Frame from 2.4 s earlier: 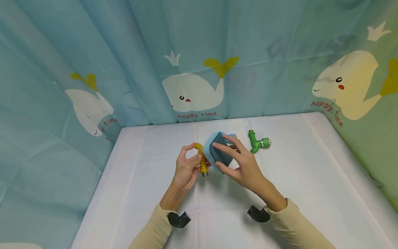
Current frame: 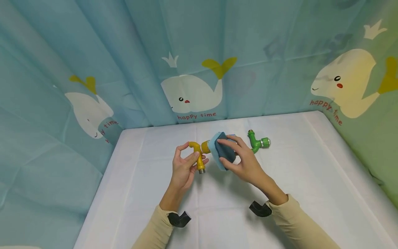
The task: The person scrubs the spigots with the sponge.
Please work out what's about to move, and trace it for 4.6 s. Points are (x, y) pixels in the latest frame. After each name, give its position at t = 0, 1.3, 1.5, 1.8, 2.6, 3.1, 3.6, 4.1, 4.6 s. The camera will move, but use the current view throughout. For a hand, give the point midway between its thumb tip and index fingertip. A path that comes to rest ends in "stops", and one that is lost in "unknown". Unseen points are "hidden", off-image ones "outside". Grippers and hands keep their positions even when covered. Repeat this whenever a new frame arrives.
yellow spigot: (200, 151) (198, 148) (197, 149) (197, 148) (200, 153) (197, 153) (200, 156) (202, 160) (197, 153)
blue sponge: (221, 151) (215, 164) (213, 165) (211, 165) (212, 152) (213, 156) (215, 159) (217, 155) (218, 163)
left hand: (194, 148) (191, 143) (190, 145) (190, 145) (195, 147) (196, 147) (199, 151) (201, 155) (194, 149)
right hand: (220, 151) (214, 157) (210, 159) (209, 158) (213, 147) (211, 153) (213, 157) (213, 153) (214, 162)

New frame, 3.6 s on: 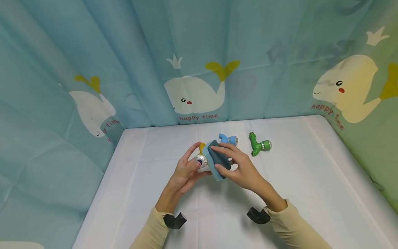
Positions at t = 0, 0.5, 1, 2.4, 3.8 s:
yellow spigot: (201, 157) (204, 161) (199, 154) (191, 142) (188, 145)
blue sponge: (216, 160) (218, 156) (219, 164) (261, 157) (291, 142)
left hand: (201, 152) (203, 156) (196, 150) (195, 140) (174, 148)
right hand: (215, 158) (215, 155) (215, 163) (262, 153) (291, 137)

